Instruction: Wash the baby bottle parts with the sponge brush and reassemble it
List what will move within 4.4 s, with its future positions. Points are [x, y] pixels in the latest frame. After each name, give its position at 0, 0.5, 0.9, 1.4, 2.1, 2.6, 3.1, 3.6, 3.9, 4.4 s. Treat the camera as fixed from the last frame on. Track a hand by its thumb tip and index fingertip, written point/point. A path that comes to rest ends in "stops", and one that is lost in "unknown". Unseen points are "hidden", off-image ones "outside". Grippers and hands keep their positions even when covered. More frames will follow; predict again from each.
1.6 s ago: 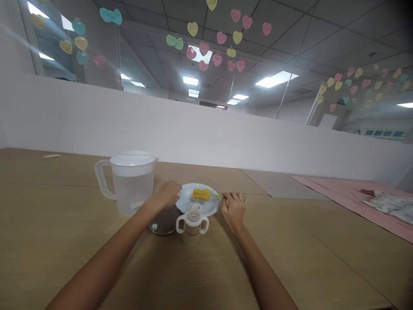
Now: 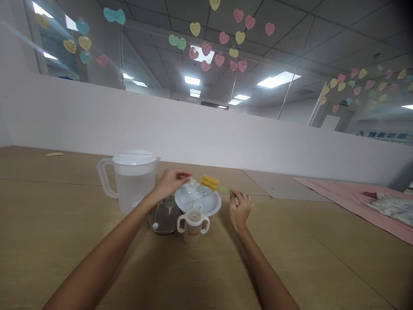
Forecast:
yellow sponge brush with green handle: [219, 186] [217, 187] [212, 193] [212, 203] [210, 204] [212, 198] [219, 191] stops
white screw collar ring: [197, 208] [197, 208] [197, 208] hidden hidden [186, 195] [181, 189] [174, 197] [170, 201] [168, 202]
clear silicone nipple: [192, 182] [193, 183] [180, 195] [168, 207] hidden hidden [167, 212] stops
left hand: [190, 179]/[192, 177] [192, 180]/[192, 176] [182, 184]/[185, 182] [167, 205]/[170, 204] [190, 205]/[187, 209] [191, 200]/[191, 198] [183, 194]/[177, 196] unknown
right hand: [234, 194]/[229, 192] [232, 195]/[228, 193] [229, 197]/[224, 196] [224, 203]/[220, 203] [223, 202]/[218, 203] [229, 198]/[224, 199] [234, 197]/[229, 195] stops

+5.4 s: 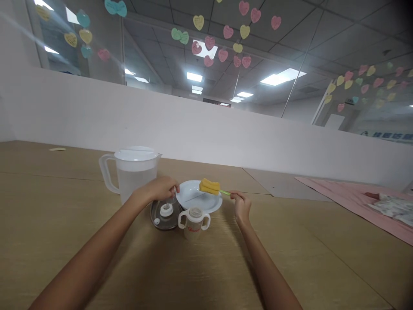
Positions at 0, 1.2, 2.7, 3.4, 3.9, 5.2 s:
yellow sponge brush with green handle: [219, 190] [219, 190] [212, 188] [225, 184] [227, 200] [223, 213]
baby bottle with white handles: [194, 222] [194, 222] [179, 180] [174, 172] [202, 193] [200, 225]
clear dome bottle cap: [174, 191] [193, 188] hidden hidden hidden [171, 197]
left hand: [170, 195]/[179, 196] [193, 187]/[198, 186] [187, 188]/[198, 178] [181, 183]/[193, 178] [209, 200]/[209, 179] unknown
right hand: [234, 195]/[228, 194] [234, 195]/[228, 194] [227, 195]/[222, 190] [240, 192]/[237, 191] [234, 204]/[231, 198] [204, 195]/[200, 194]

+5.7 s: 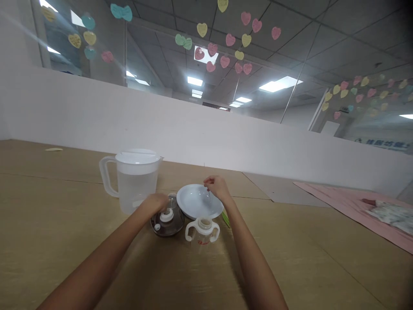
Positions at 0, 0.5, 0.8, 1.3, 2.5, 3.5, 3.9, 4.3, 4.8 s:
weighted straw with round disc: [157, 222] [160, 217] [172, 193] [185, 179] [194, 178] [206, 177] [190, 168] [194, 175] [199, 180]
thin wire straw brush: [207, 183] [217, 168] [222, 163] [226, 151] hidden [240, 166] [257, 179] [204, 203] [204, 203]
left hand: [167, 212]/[165, 213] [162, 204]/[165, 204] [170, 193]/[171, 193] [188, 181]/[190, 185] [198, 180]/[201, 185] [199, 180]/[204, 181] [191, 171]/[194, 171] [195, 178]/[196, 180] [199, 183]/[193, 182]
right hand: [207, 185]/[203, 184] [210, 173]/[209, 170] [206, 170]/[208, 166] [200, 166]/[203, 166] [214, 161]/[207, 171] [276, 151]/[264, 163] [267, 172]/[262, 174] [217, 184]/[219, 177] [198, 182]/[196, 181]

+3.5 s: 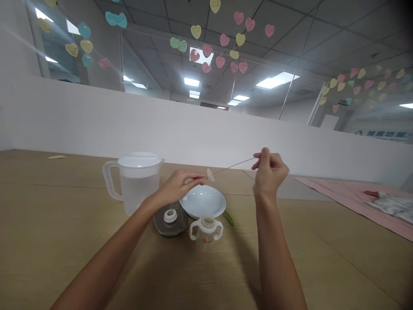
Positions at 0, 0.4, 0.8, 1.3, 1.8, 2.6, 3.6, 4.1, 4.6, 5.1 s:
white screw collar ring: [170, 216] [170, 216] [170, 216] [170, 216] [170, 216] [170, 216] [177, 203] [198, 185] [204, 186] [207, 190]
weighted straw with round disc: [206, 177] [191, 168] [195, 176] [200, 180] [210, 196] [211, 188] [205, 205] [208, 219] stops
thin wire straw brush: [234, 165] [255, 177] [205, 202] [205, 202] [205, 202] [205, 202] hidden hidden hidden hidden
left hand: [200, 180]/[205, 180] [192, 171]/[195, 172] [196, 178]/[197, 180] [200, 182]/[195, 182] [173, 214]/[174, 211] [172, 216]/[176, 214] [176, 197]/[179, 198] [193, 184]/[195, 184] [198, 188]/[200, 186] [200, 190]/[206, 190]
right hand: [273, 148]/[262, 161] [267, 169]/[262, 172] [218, 183]/[220, 177] [200, 182]/[197, 181] [213, 195]/[211, 195] [212, 184]/[209, 185] [210, 209]/[210, 207] [204, 200]/[199, 178] [198, 187]/[196, 186] [198, 191]/[194, 182]

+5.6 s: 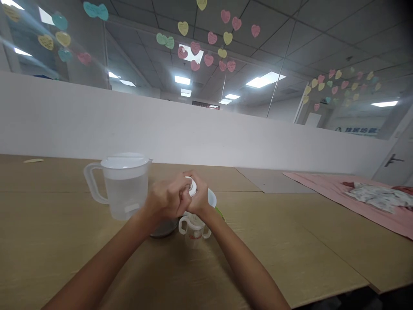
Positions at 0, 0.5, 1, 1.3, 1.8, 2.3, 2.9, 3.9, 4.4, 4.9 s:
white screw collar ring: [191, 186] [193, 181] [190, 182] [186, 182] [212, 169] [211, 188] [206, 200] [201, 214] [198, 218] [197, 216]
clear silicone nipple: hidden [192, 181] [190, 182] [186, 181] [198, 180] [210, 180] [206, 192] [202, 207] [199, 211] [198, 209]
left hand: [182, 191]/[190, 185] [195, 187]/[181, 190] [194, 189]/[183, 190] [190, 186]/[177, 190] [200, 216]/[193, 212] [195, 218]/[198, 216] [197, 220]/[201, 210] [196, 224]/[201, 210] [198, 233]/[201, 215] [194, 232]/[201, 213]
right hand: [181, 189]/[180, 183] [183, 183]/[187, 173] [186, 184]/[184, 174] [186, 187]/[179, 174] [202, 165]/[207, 174] [203, 178]/[205, 185] [206, 196]/[204, 190] [205, 209]/[203, 207] [206, 208]/[197, 213] [204, 206]/[196, 211]

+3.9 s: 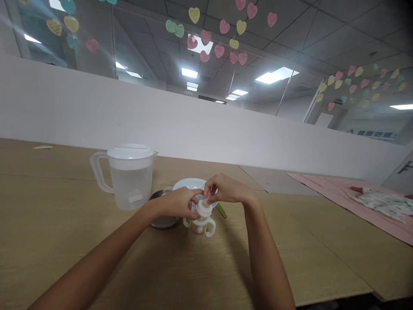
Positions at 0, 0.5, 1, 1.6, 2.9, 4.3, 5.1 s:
left hand: [199, 217]/[204, 204] [200, 227]/[203, 209] [196, 225]/[204, 207] [196, 226]/[201, 209] [193, 228]/[200, 208] stops
right hand: [208, 204]/[207, 201] [209, 202]/[200, 207] [208, 200]/[199, 205] [210, 198]/[196, 202] [203, 202]/[193, 197] [198, 203]/[188, 194] [196, 203]/[195, 190]

